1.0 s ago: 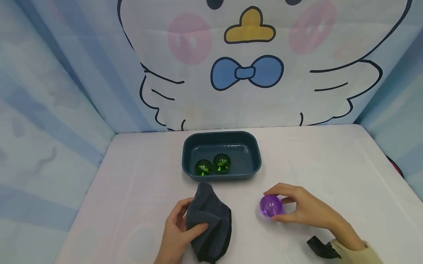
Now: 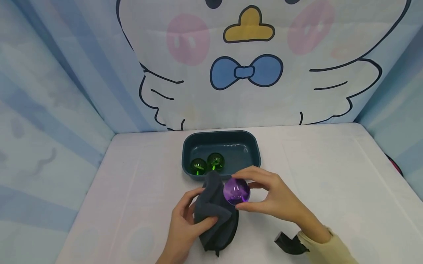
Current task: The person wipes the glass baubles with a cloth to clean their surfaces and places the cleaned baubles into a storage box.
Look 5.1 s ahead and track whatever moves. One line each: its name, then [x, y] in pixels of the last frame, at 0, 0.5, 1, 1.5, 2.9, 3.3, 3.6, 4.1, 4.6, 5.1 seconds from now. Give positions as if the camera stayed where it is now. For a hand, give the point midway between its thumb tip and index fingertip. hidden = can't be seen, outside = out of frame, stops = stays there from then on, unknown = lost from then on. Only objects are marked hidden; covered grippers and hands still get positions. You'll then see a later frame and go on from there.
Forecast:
purple glass bauble: [237, 191] [226, 195] [222, 194] [225, 196] stops
right hand: [236, 191] [226, 195] [222, 197] [225, 199] [231, 198] [232, 199] [232, 194] stops

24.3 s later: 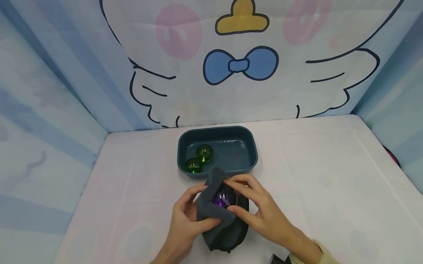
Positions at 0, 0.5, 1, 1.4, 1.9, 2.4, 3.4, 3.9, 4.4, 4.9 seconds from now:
right hand: [227, 193] [225, 203] [224, 192] [221, 196] [224, 195] [223, 193] [226, 193] [225, 199] stops

